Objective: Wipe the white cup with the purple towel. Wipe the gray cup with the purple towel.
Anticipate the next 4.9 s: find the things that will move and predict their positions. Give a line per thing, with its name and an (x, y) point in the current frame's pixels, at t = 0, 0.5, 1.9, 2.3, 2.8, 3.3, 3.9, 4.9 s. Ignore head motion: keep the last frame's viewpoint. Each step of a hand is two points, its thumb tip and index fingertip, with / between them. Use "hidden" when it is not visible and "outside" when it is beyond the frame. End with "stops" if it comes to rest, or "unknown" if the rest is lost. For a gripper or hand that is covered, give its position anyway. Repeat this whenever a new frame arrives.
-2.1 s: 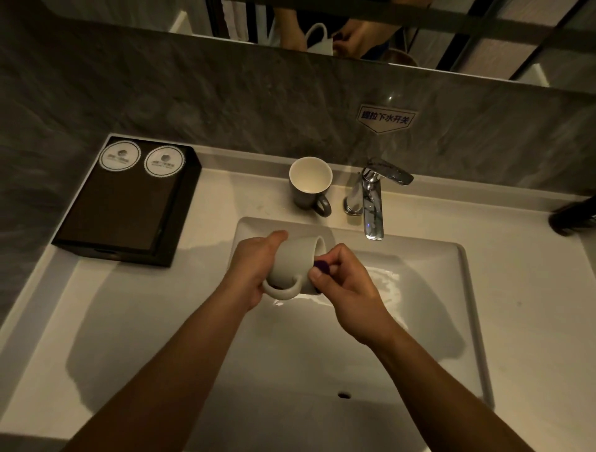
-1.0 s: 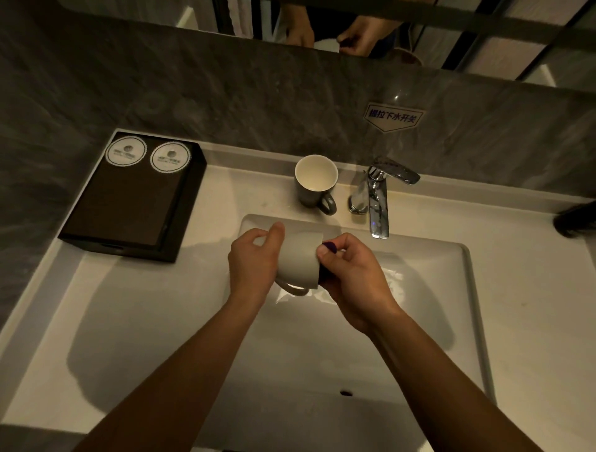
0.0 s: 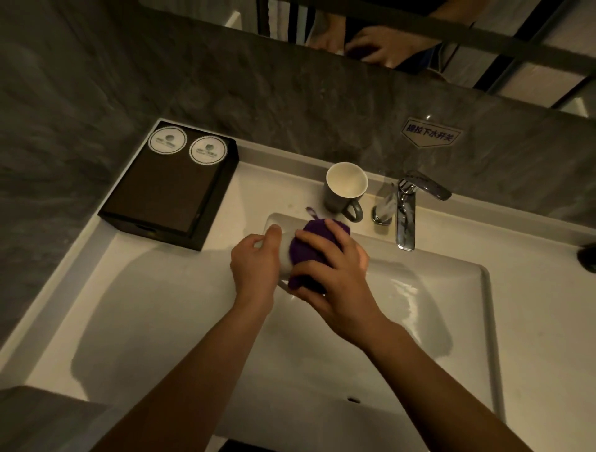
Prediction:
white cup: (285, 256) (275, 273) (219, 243) (223, 219) (249, 160) stops
purple towel: (312, 252) (316, 267) (225, 204) (225, 204) (225, 204) (225, 204) (212, 194) (344, 262)
left hand: (273, 224)/(278, 237) (255, 244)/(261, 251) (201, 238)/(225, 234) (186, 269)/(192, 279) (213, 287)/(200, 269) (216, 286)/(200, 267) (218, 284)/(200, 261) (347, 206)/(349, 183)
right hand: (292, 286)/(292, 268) (313, 209)/(312, 228) (240, 256)/(246, 264) (249, 237)/(252, 240) (270, 179)/(275, 189) (268, 172)/(272, 178) (248, 217)/(257, 201) (367, 257)/(354, 254)

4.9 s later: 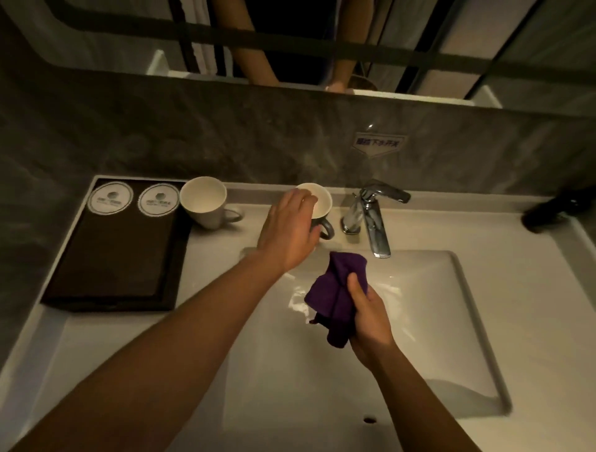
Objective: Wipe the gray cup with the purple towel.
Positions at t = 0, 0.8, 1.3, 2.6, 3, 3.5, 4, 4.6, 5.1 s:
gray cup: (316, 208) (305, 251) (317, 264) (313, 266) (302, 263) (311, 263) (315, 269) (308, 266) (319, 273)
purple towel: (335, 296) (343, 256) (360, 290) (366, 264) (347, 290) (348, 281) (363, 298) (374, 282) (351, 324)
left hand: (318, 227)/(314, 203) (298, 243)/(317, 245) (302, 252)/(320, 255) (336, 254)/(301, 219) (327, 253)/(288, 223) (297, 239)/(305, 231) (280, 234)/(303, 231) (307, 245)/(302, 239) (293, 222)/(301, 233)
right hand: (349, 274)/(336, 273) (313, 268)/(330, 229) (350, 246)/(331, 252) (324, 245)/(325, 242) (312, 254)/(312, 254) (300, 280)/(331, 247) (347, 246)/(320, 252) (342, 254)/(322, 252) (331, 247)/(299, 261)

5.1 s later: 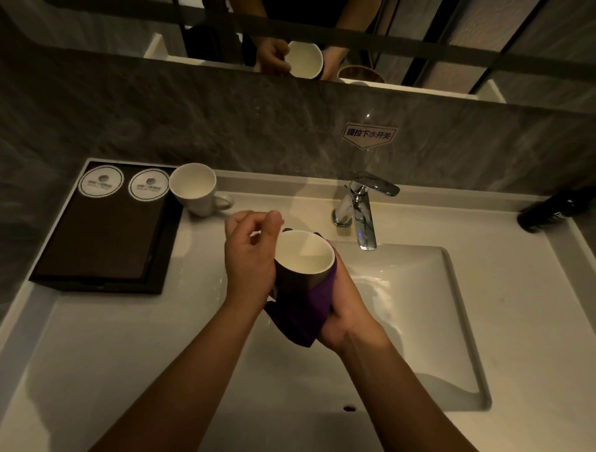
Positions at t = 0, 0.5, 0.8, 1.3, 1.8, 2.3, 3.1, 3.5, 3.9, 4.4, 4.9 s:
gray cup: (303, 263) (288, 250) (289, 257) (290, 255) (270, 265) (278, 263) (283, 269) (289, 289) (294, 277) (295, 276) (300, 262)
purple towel: (305, 309) (322, 278) (321, 280) (328, 269) (366, 239) (315, 220) (314, 265) (321, 283) (334, 287) (316, 292) (319, 290)
left hand: (274, 211)/(283, 221) (320, 248)/(264, 217) (314, 260)/(272, 205) (300, 237)/(280, 227) (286, 275)/(263, 228) (306, 287)/(285, 227) (306, 303)/(295, 241) (308, 292)/(312, 258) (278, 236)/(302, 258) (285, 245)/(288, 250) (276, 236)/(283, 236)
right hand: (312, 237)/(282, 250) (325, 253)/(309, 259) (326, 236)/(329, 244) (337, 235)/(327, 238) (385, 208)/(373, 212) (302, 215)/(319, 187) (312, 272)/(300, 255) (301, 317)/(306, 279) (310, 305)/(318, 280) (318, 296)/(300, 279) (328, 259)/(323, 262)

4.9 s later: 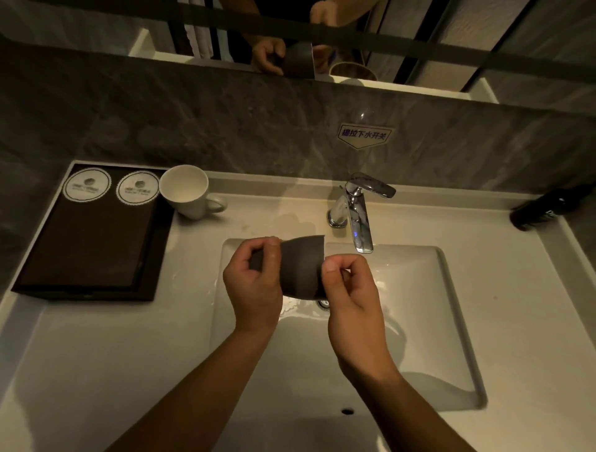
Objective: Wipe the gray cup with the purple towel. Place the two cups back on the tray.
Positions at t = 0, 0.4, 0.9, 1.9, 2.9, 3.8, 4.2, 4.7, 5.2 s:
gray cup: (296, 267) (292, 272) (290, 265) (296, 272) (282, 269) (216, 257) (217, 258) (219, 250) (226, 233)
purple towel: (317, 297) (320, 295) hidden hidden (315, 272) (284, 193) (273, 212) (282, 218) (282, 218)
left hand: (271, 241)/(278, 241) (287, 236)/(291, 254) (296, 256)/(274, 242) (285, 251)/(282, 242) (278, 247)/(284, 248) (221, 268)/(210, 246) (202, 264)/(218, 243) (199, 258)/(224, 232) (205, 245)/(214, 242)
right hand: (326, 265)/(320, 268) (301, 296)/(305, 285) (324, 249)/(322, 256) (317, 245)/(322, 257) (306, 234)/(311, 247) (300, 169)/(304, 179) (290, 240)/(277, 233) (258, 253)/(251, 250) (253, 246)/(249, 246)

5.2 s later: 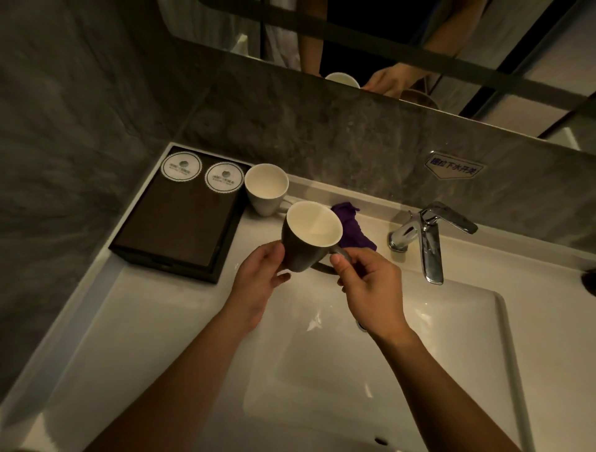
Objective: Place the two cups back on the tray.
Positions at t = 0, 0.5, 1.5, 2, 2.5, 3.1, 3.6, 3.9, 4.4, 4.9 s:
white cup: (266, 189) (266, 189) (266, 189) (266, 189) (266, 189) (267, 190) (269, 191) (264, 169) (228, 154) (223, 155)
gray cup: (309, 236) (234, 188) (166, 137) (170, 143) stops
left hand: (286, 243)/(288, 241) (183, 295)/(136, 276) stops
right hand: (334, 254)/(330, 253) (260, 212)/(255, 212) (183, 150)/(185, 161) (185, 158)/(188, 170) (179, 166)/(196, 160) (284, 208)/(288, 210) (281, 207)/(284, 215) (273, 193)/(273, 200) (231, 172)/(235, 185) (226, 174)/(233, 186)

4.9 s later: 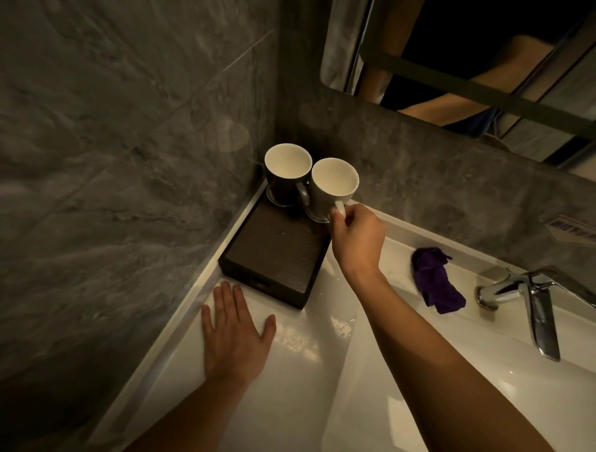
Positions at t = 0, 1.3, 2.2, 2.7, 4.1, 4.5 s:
white cup: (331, 188) (324, 192) (325, 201) (325, 201) (327, 187) (328, 186)
right hand: (336, 208)/(339, 220) (305, 184)/(313, 144) (281, 182)/(288, 146) (272, 178)/(293, 146) (321, 189)/(333, 159) (312, 189)/(336, 168)

